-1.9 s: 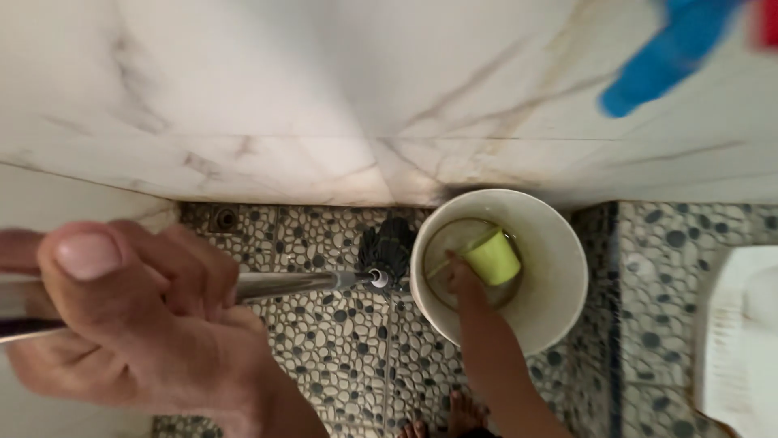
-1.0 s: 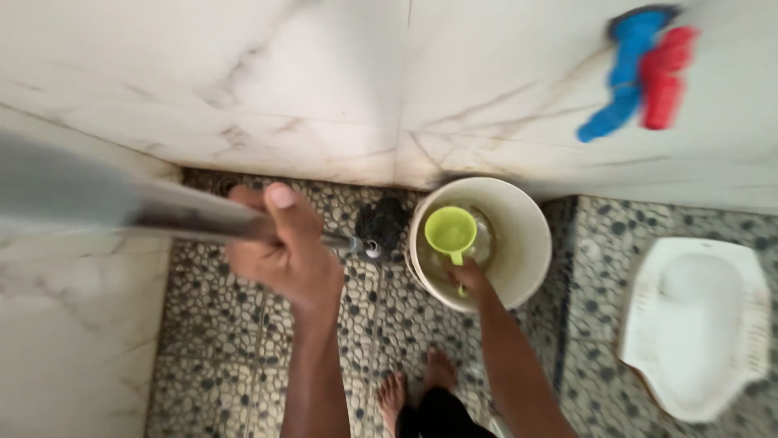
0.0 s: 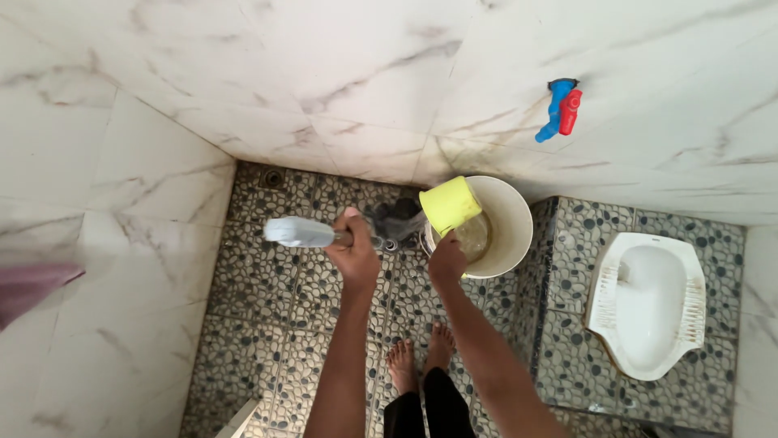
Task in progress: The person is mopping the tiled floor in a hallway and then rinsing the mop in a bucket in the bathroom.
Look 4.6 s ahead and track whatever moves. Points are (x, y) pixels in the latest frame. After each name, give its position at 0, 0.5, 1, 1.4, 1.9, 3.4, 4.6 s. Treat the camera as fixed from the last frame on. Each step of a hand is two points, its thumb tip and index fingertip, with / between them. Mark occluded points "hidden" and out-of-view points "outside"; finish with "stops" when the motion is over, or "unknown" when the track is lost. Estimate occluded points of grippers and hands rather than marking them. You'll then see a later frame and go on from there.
mop with steel handle and dark grey head: (365, 241) (376, 217) (394, 201) (381, 205) (372, 227) (406, 305) (423, 344)
lime green plastic water dipper: (450, 206) (476, 229) (449, 239) (459, 213) (462, 214) (446, 235) (446, 235)
left hand: (355, 210)/(362, 239) (352, 194)/(352, 216) (347, 191)/(346, 216) (345, 179)/(347, 198) (351, 201)/(354, 221) (454, 413)/(452, 408) (407, 264)/(404, 279)
right hand: (443, 249)/(453, 238) (463, 258)/(473, 248) (452, 248)/(453, 249) (455, 240)/(457, 240) (447, 246)/(455, 245) (405, 310)/(407, 323) (428, 362)/(433, 371)

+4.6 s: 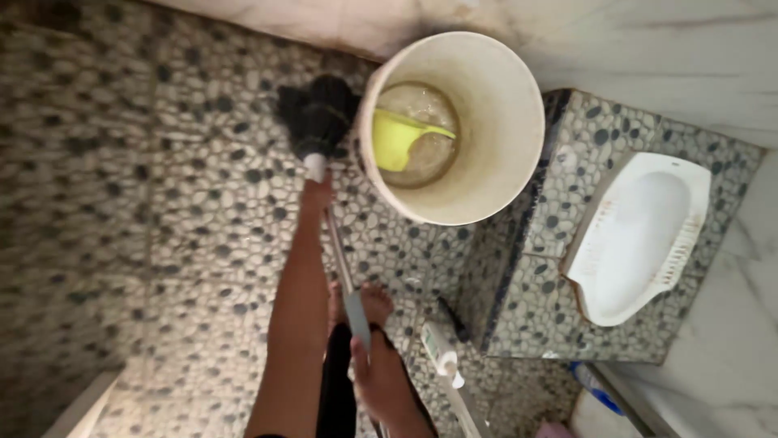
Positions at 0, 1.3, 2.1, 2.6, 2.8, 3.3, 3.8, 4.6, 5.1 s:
mop with steel handle and dark grey head: (350, 298) (321, 339) (246, 355) (247, 357) (223, 398) (179, 426) (195, 368) (157, 345) (101, 374)
left hand: (331, 178)/(328, 199) (318, 294)/(319, 305) (224, 297)/(227, 317) (246, 305)/(243, 309) (198, 337)/(198, 329) (119, 266)/(126, 266) (164, 247)/(164, 262) (111, 230)/(106, 244) (29, 245)/(36, 244)
right hand: (352, 347)/(361, 352) (331, 360)/(355, 342) (271, 395)/(277, 418) (239, 411)/(253, 406) outside outside (179, 415)/(215, 409) (135, 368)/(163, 354) (56, 437)/outside

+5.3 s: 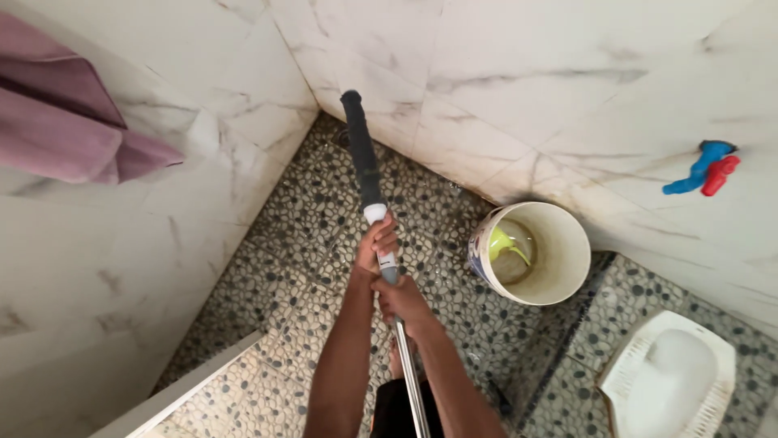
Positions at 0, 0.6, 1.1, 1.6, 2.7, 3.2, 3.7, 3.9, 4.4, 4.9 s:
mop with steel handle and dark grey head: (390, 277) (395, 252) (457, 298) (494, 296) (327, 420) outside outside outside outside outside
left hand: (384, 219)/(385, 224) (384, 200)/(378, 208) (409, 243)/(404, 255) (432, 252)/(444, 262) (370, 397)/(351, 378) (287, 431)/(270, 416) outside outside outside outside
right hand: (373, 285)/(382, 293) (394, 256)/(398, 257) (452, 328)/(445, 311) (478, 340)/(501, 325) outside unknown

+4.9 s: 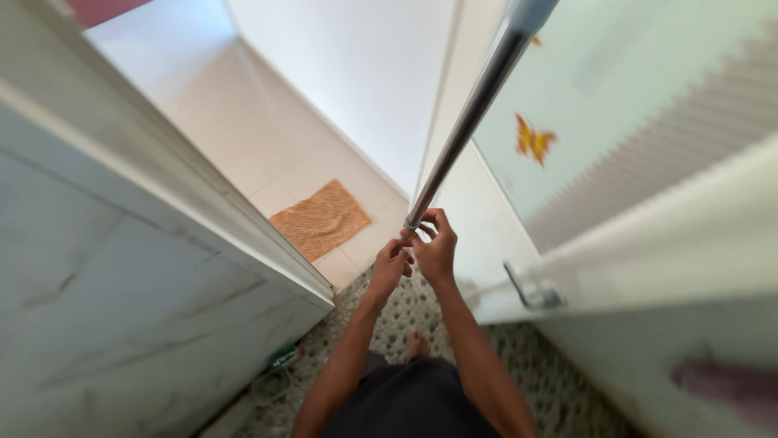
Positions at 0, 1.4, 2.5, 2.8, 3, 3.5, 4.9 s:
mop with steel handle and dark grey head: (410, 229) (251, 92) (127, 33) (76, 26) (35, 21) outside outside
left hand: (403, 252)/(410, 246) (269, 100)/(258, 103) (132, 58)/(150, 56) (87, 54)/(99, 48) (52, 57)/(64, 50) outside outside
right hand: (403, 228)/(415, 217) (243, 85)/(247, 77) (112, 13)/(102, 6) (63, 5)/outside outside outside outside

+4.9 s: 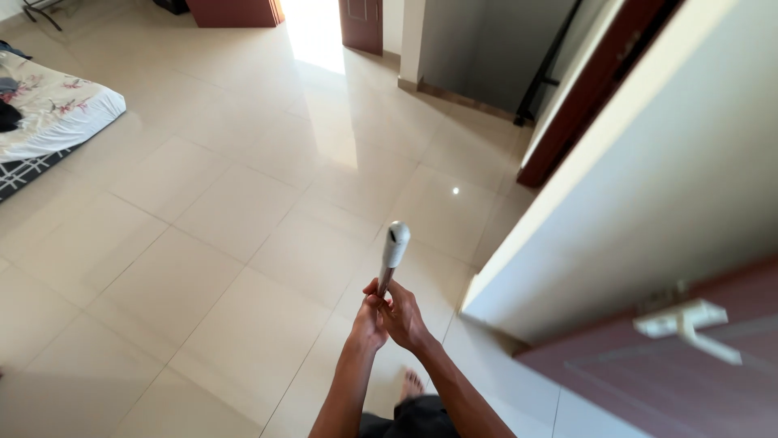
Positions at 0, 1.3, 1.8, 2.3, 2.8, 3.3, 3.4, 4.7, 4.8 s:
mop with steel handle and dark grey head: (382, 292) (438, 54) (441, 57) (444, 45) (440, 37) (439, 42) (444, 39) (469, 50) (472, 53)
left hand: (376, 290)/(383, 281) (433, 79)/(436, 83) (434, 84)/(437, 89) (449, 60)/(455, 47) (457, 54)/(455, 54) (447, 50)/(450, 55) (456, 50)/(452, 48) (465, 65)/(467, 65) (468, 61)/(471, 57)
right hand: (373, 293)/(371, 290) (450, 22)/(447, 26) (446, 72)/(449, 74) (452, 72)/(453, 66) (454, 55)/(451, 48) (448, 68)/(448, 69) (454, 68)/(452, 68) (463, 72)/(463, 68) (462, 82)/(463, 80)

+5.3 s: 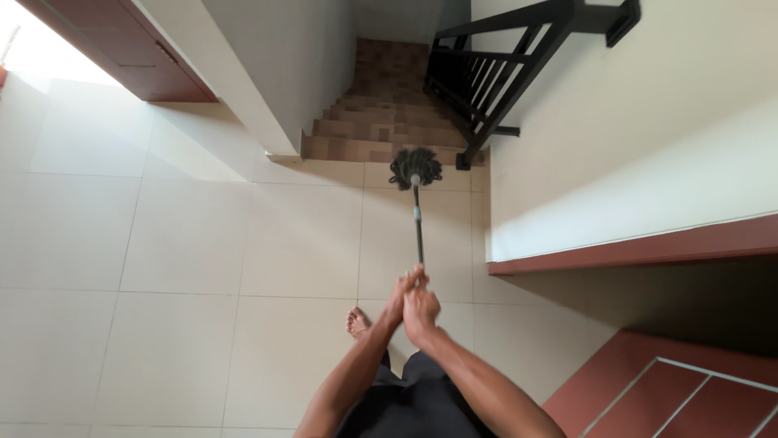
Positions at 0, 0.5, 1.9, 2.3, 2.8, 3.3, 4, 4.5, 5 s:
mop with steel handle and dark grey head: (419, 231) (462, 246) (459, 243) (438, 286) (458, 279) (433, 297) (391, 314) (347, 288) (310, 264)
left hand: (425, 291)/(423, 267) (464, 300)/(466, 293) (458, 299)/(464, 286) (453, 349)/(453, 329) (471, 353)/(472, 351) (463, 368)/(478, 353) (431, 371)/(434, 363) (390, 353)/(390, 343) (346, 307)/(345, 306)
right hand: (423, 307)/(421, 287) (453, 302)/(459, 295) (458, 318)/(458, 308) (446, 346)/(447, 336) (500, 373)/(500, 369) (469, 375)/(469, 376) (434, 383)/(434, 384) (394, 360)/(395, 361) (356, 317)/(357, 320)

